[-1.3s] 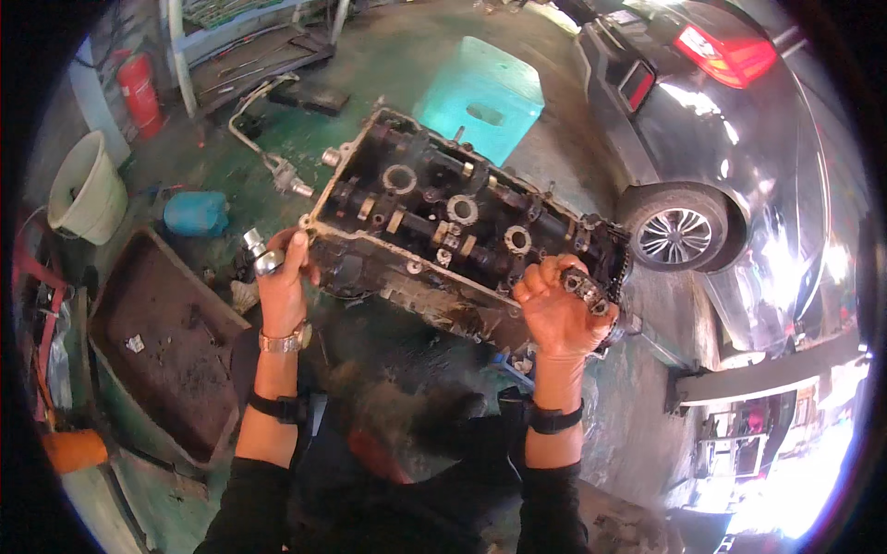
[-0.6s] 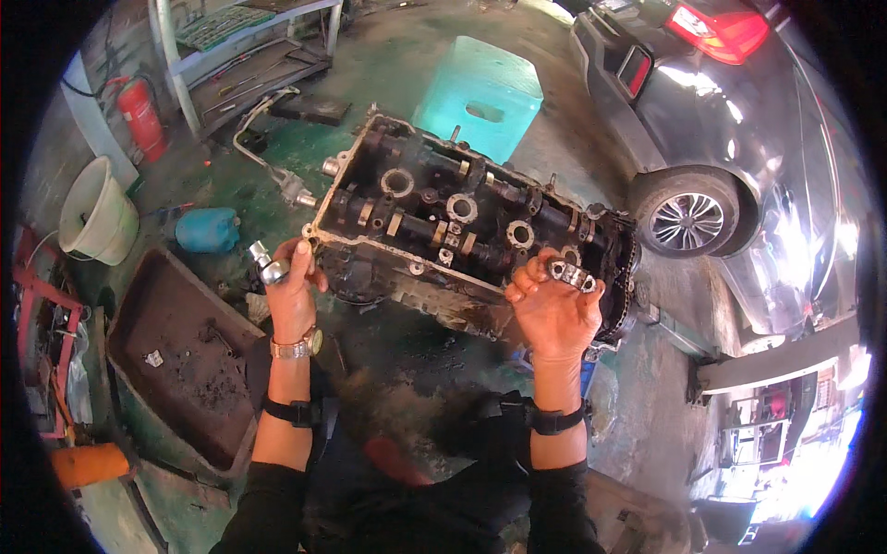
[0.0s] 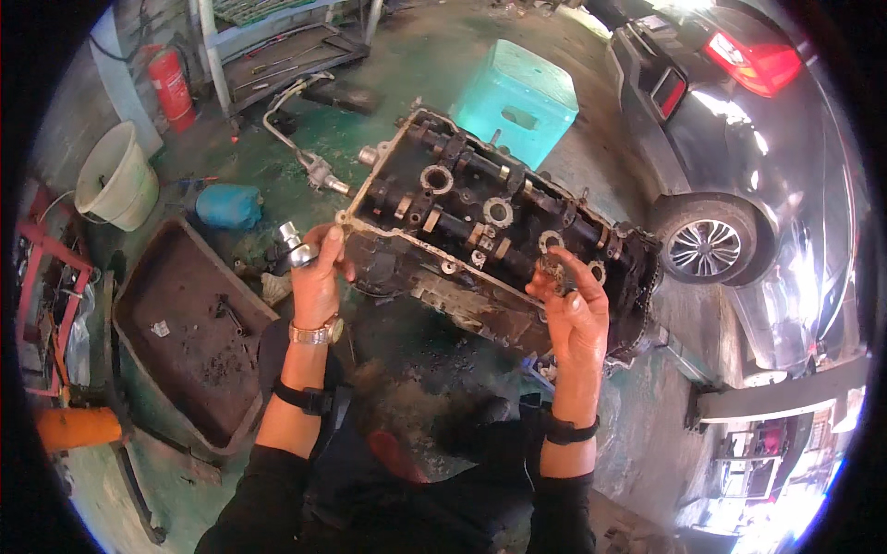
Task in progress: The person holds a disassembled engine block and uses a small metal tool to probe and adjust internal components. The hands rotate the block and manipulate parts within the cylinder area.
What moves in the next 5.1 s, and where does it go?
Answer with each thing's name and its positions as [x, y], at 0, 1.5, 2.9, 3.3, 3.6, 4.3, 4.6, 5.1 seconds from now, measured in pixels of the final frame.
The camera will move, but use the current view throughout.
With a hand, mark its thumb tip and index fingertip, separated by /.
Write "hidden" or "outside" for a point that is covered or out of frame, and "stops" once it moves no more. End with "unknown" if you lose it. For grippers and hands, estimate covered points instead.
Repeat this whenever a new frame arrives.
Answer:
chrome ratchet wrench with socket: [298, 249] [310, 250] [312, 249] [313, 248] [312, 250] [316, 248] stops
left hand: [334, 228]/[338, 227] [345, 229]/[351, 230] [344, 228]/[351, 227] [345, 228]/[352, 228] [343, 229]/[350, 229] [347, 226]/[356, 229] stops
right hand: [575, 297]/[557, 249] [489, 268]/[503, 222] [514, 262]/[519, 218] [502, 265]/[507, 221] [498, 264]/[505, 220] [479, 243]/[492, 191] [432, 231]/[441, 181] [430, 227]/[437, 183]

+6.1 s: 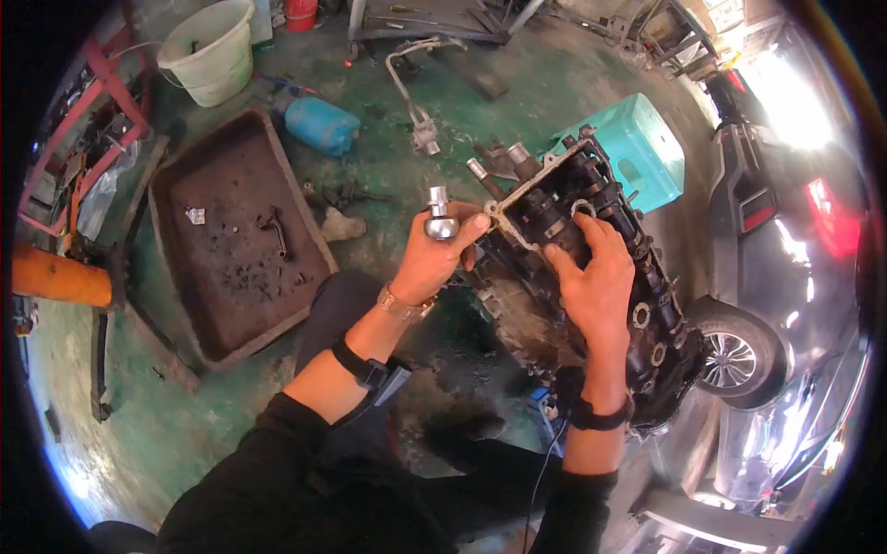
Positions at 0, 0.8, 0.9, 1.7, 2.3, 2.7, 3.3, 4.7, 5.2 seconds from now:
right hand: [553, 251]/[580, 217] [551, 246]/[575, 214] [554, 247]/[578, 216] [562, 250]/[583, 215] [567, 246]/[584, 213] [571, 246]/[586, 214] [603, 226]/[597, 214] [604, 225]/[598, 211] [573, 252]/[591, 214]

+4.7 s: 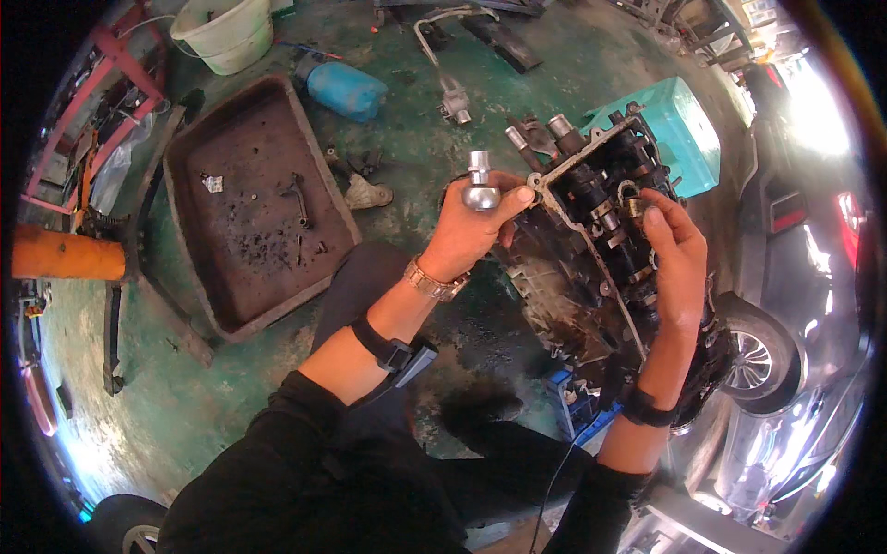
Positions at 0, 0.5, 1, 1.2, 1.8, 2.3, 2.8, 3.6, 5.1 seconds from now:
chrome ratchet wrench with socket: [481, 191] [481, 191] [481, 191] [479, 190] [480, 191] [481, 191] [468, 188] [446, 175] [440, 169]
left hand: [534, 190]/[527, 194] [533, 189]/[527, 192] [533, 190]/[526, 196] [532, 189]/[525, 195] [534, 189]/[527, 194] [532, 190]/[527, 190] [522, 187]/[517, 188] [498, 174]/[494, 173] [492, 168]/[491, 168]
right hand: [650, 210]/[643, 195] [616, 236]/[636, 197] [610, 235]/[634, 197] [609, 236]/[634, 197] [602, 233]/[629, 194] [605, 239]/[636, 201] [590, 227]/[627, 201] [682, 402]/[703, 387] [672, 390]/[693, 359]

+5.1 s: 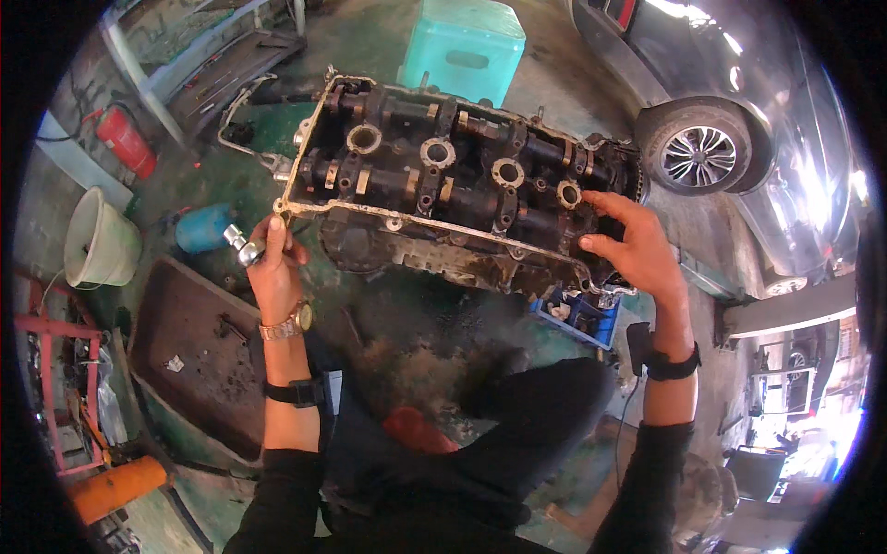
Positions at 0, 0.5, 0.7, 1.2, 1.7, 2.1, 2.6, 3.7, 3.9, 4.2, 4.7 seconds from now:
right hand: [588, 243]/[587, 198] [584, 259]/[587, 208] [575, 255]/[578, 208] [571, 254]/[574, 206] [577, 248]/[576, 205] stops

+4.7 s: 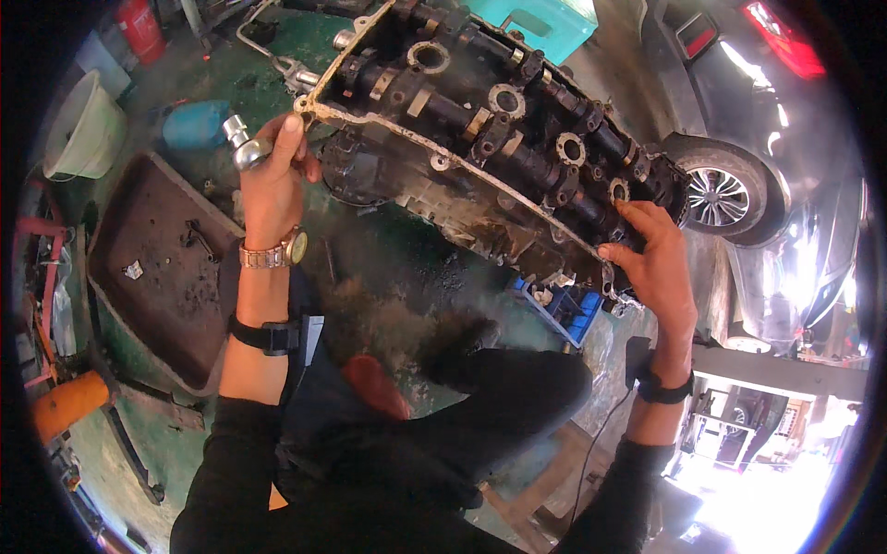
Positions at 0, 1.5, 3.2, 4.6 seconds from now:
dark oily camshaft bearing cap: [640, 165] hidden [646, 169] [643, 275]
right hand: [607, 252]/[621, 206] [557, 213]/[573, 161] [650, 177]/[658, 142] [652, 337]/[673, 223]

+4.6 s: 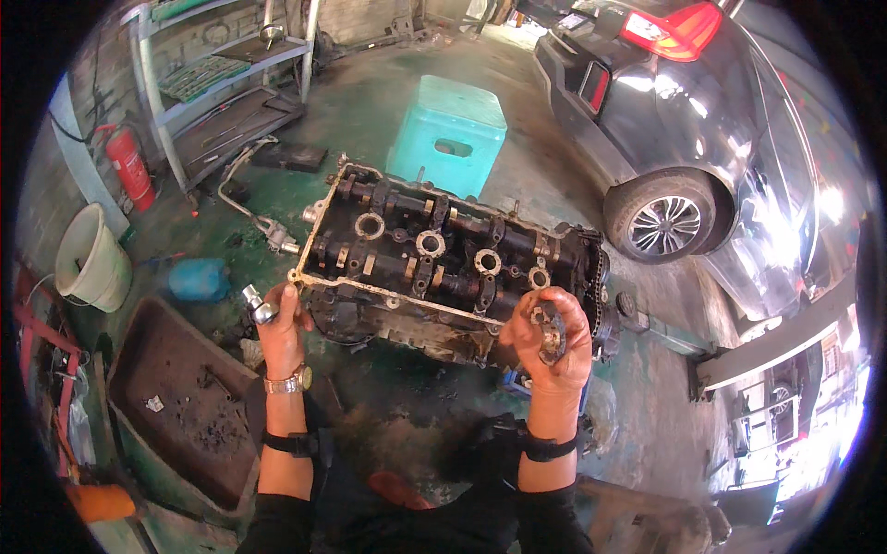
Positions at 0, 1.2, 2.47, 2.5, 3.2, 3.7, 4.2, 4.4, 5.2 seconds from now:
chrome ratchet wrench with socket: [261, 309] [264, 308] [263, 309] [262, 309] [271, 300] [268, 299] [262, 302] [264, 300] [315, 317]
dark oily camshaft bearing cap: [549, 332] [558, 244] stops
left hand: [287, 286]/[293, 284] [291, 286]/[296, 283] [289, 286]/[297, 284] [289, 285]/[296, 284] [297, 282]/[307, 285] [294, 280]/[303, 286] [285, 283]/[297, 286] [290, 284]/[300, 288] [342, 306]/[333, 309]
right hand: [563, 372]/[551, 289] [560, 266]/[566, 234] [553, 268]/[554, 231] [554, 266]/[554, 229] [567, 255]/[561, 222] [569, 256]/[559, 222] [556, 264]/[555, 226] stops

